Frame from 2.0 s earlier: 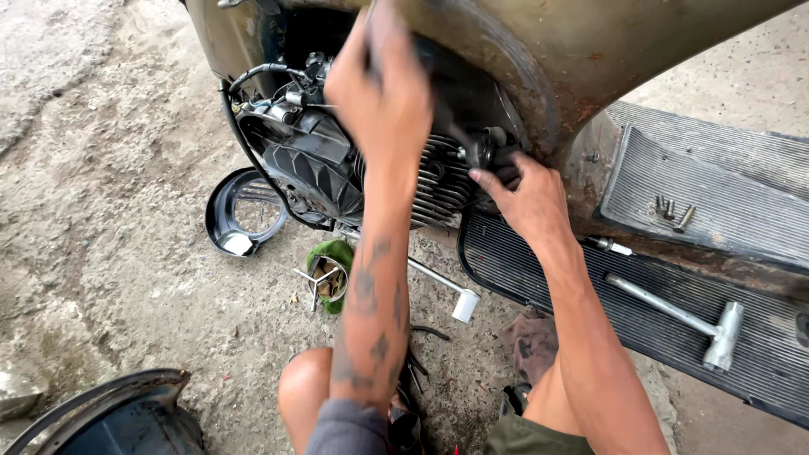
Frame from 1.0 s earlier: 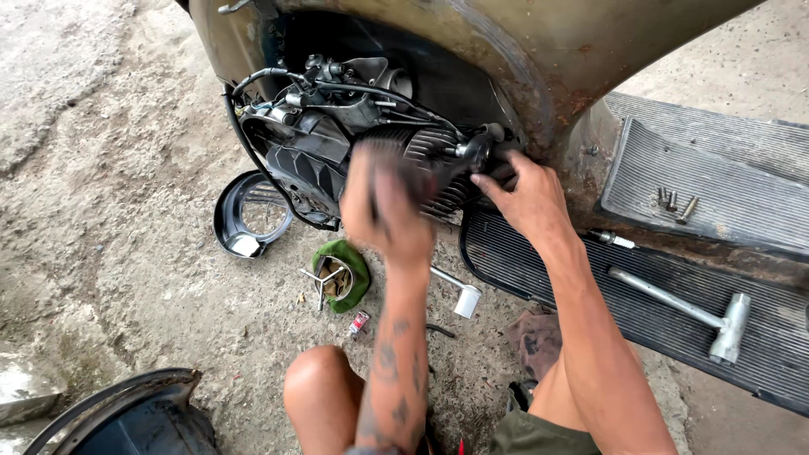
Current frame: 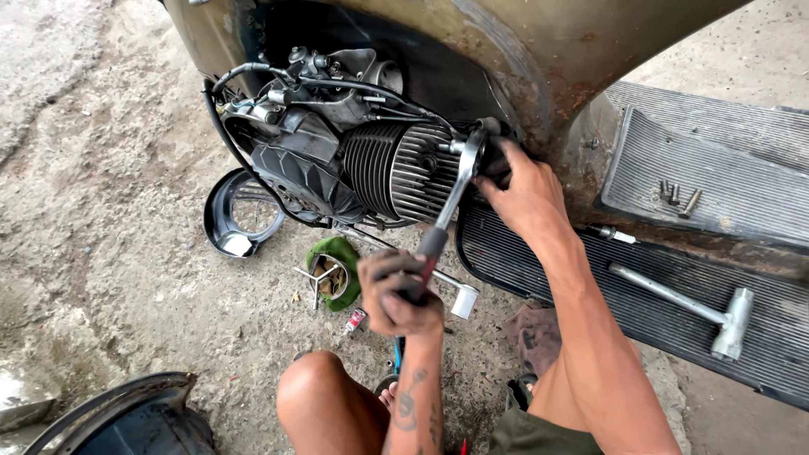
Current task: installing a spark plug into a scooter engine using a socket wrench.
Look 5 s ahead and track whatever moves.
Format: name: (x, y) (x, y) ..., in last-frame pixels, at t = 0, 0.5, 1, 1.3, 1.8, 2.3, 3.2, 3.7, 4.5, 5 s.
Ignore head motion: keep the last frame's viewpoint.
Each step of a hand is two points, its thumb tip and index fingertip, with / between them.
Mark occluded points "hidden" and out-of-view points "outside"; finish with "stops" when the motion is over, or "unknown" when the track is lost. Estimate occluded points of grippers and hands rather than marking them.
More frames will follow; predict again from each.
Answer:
ratchet socket wrench with grey and red handle: (439, 230) (428, 131) (413, 174) (422, 136) (416, 148) (432, 228) (419, 206) (431, 204) (432, 208) (439, 145)
left hand: (385, 293)/(418, 286) (375, 82)/(415, 121) (348, 151)/(397, 183) (364, 93)/(410, 135) (342, 102)/(390, 133) (362, 284)/(411, 276) (346, 227)/(393, 238) (367, 227)/(417, 234) (379, 250)/(422, 249) (378, 106)/(409, 142)
right hand: (482, 179)/(491, 151) (476, 167)/(494, 154) (474, 177)/(487, 167) (468, 174)/(490, 169) (473, 169)/(492, 169) (480, 179)/(491, 156) stops

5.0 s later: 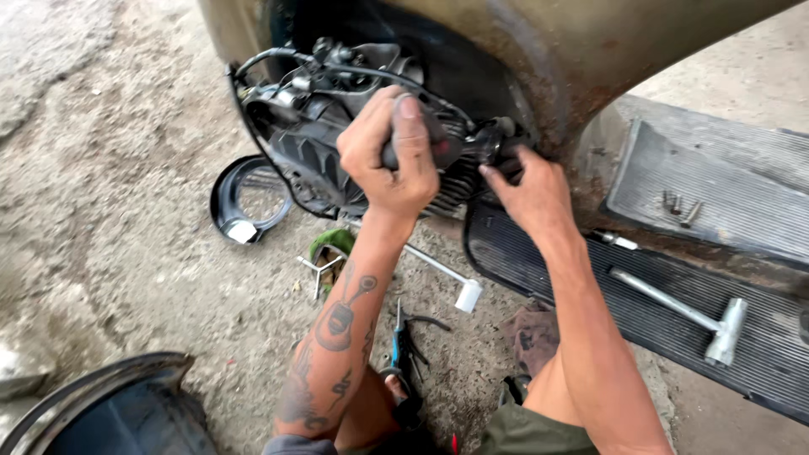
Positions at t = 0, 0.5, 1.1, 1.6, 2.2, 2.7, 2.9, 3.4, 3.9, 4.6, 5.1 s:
ratchet socket wrench with grey and red handle: (453, 147) (444, 202) (439, 190) (450, 131) (447, 227) (448, 234) (445, 234) (438, 228) (441, 142) (445, 234) (434, 120)
left hand: (404, 104)/(429, 141) (397, 230)/(435, 239) (398, 185)/(429, 212) (413, 86)/(425, 128) (431, 284)/(438, 269) (443, 291)/(440, 284) (435, 290)/(435, 284) (411, 282)/(418, 277) (400, 102)/(420, 149) (400, 277)/(424, 267) (387, 53)/(416, 94)
right hand: (490, 171)/(502, 161) (486, 178)/(500, 158) (481, 182)/(497, 174) (482, 173)/(496, 169) (484, 183)/(498, 147) (477, 183)/(493, 149) (467, 180)/(485, 144) (475, 179)/(493, 146) (483, 171)/(495, 165) (488, 184)/(505, 151) (483, 174)/(494, 174)

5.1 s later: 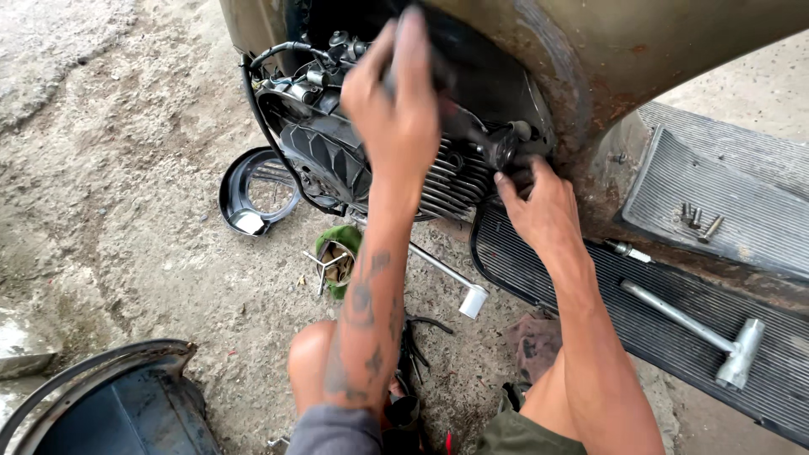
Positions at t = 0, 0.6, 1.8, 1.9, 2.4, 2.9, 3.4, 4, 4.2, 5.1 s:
ratchet socket wrench with grey and red handle: (453, 119) (445, 126) (471, 227) (480, 235) (472, 217) (445, 205) (448, 208) (458, 141) (453, 126) (451, 224)
left hand: (410, 47)/(437, 91) (410, 63)/(431, 109) (446, 257)/(455, 234) (459, 263)/(463, 242) (464, 244)/(465, 218) (442, 214)/(439, 193) (426, 249)/(428, 226) (423, 81)/(454, 114) (411, 52)/(448, 93) (421, 258)/(437, 247)
right hand: (499, 177)/(510, 176) (502, 169)/(508, 151) (522, 152)/(515, 167) (521, 154)/(515, 164) (506, 155)/(504, 154) (497, 149)/(507, 153) (502, 145)/(506, 149) (512, 145)/(505, 162) (515, 146)/(507, 160) (497, 176)/(505, 150)

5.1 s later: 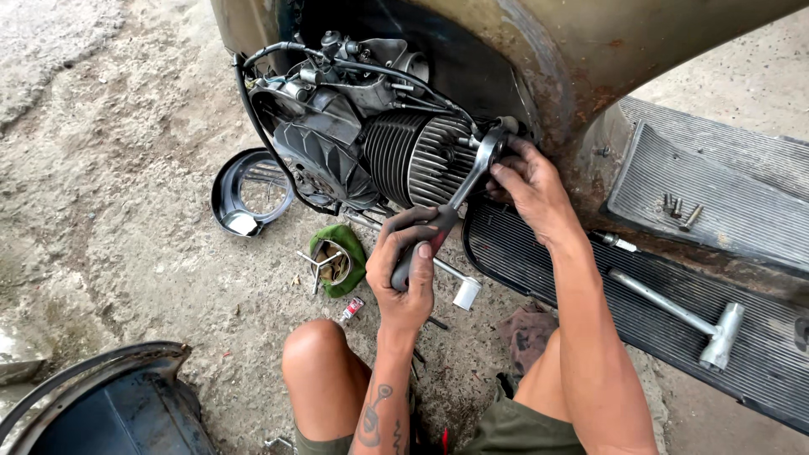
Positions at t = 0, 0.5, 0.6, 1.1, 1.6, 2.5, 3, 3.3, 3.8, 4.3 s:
ratchet socket wrench with grey and red handle: (449, 212) (457, 222) (463, 224) (470, 225) (475, 223) (443, 150) (468, 226) (454, 216) (450, 221) (446, 191)
left hand: (422, 242)/(437, 232) (441, 264)/(446, 251) (451, 269)/(452, 254) (472, 277)/(464, 253) (476, 277)/(467, 254) (434, 142)/(407, 121) (456, 283)/(443, 259) (438, 255)/(403, 229) (433, 272)/(410, 261) (431, 216)/(409, 203)
right hand: (491, 167)/(499, 142) (471, 170)/(498, 175) (472, 170)/(496, 176) (479, 175)/(489, 178) (486, 174)/(495, 171) (495, 149)/(504, 141) (489, 155)/(512, 139) (499, 151)/(513, 137) (492, 150)/(510, 135) (501, 145)/(511, 131)

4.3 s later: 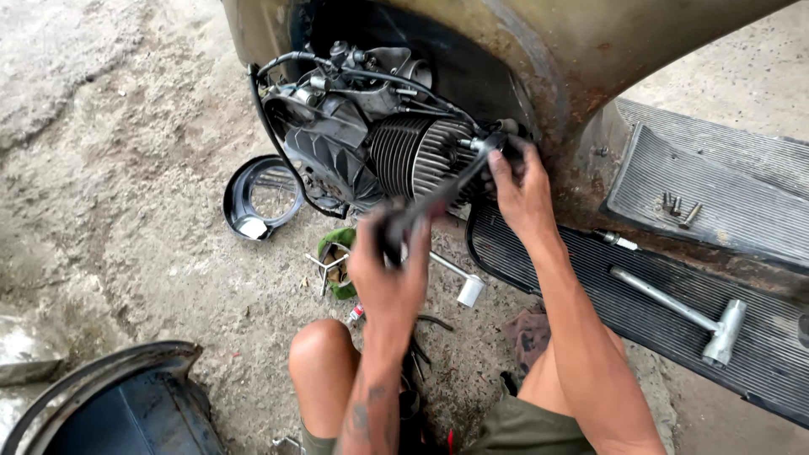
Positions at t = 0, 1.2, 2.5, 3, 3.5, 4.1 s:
ratchet socket wrench with grey and red handle: (442, 197) (453, 225) (458, 228) (452, 221) (447, 215) (480, 227)
left hand: (427, 220)/(406, 207) (433, 287)/(429, 258) (438, 299)/(434, 274) (433, 261)/(424, 248) (425, 272)/(418, 253) (482, 287)/(463, 285)
right hand: (496, 153)/(507, 139) (494, 160)/(507, 140) (500, 158)/(508, 139) (496, 159)/(502, 144) (492, 156)/(500, 142) (506, 163)/(514, 165)

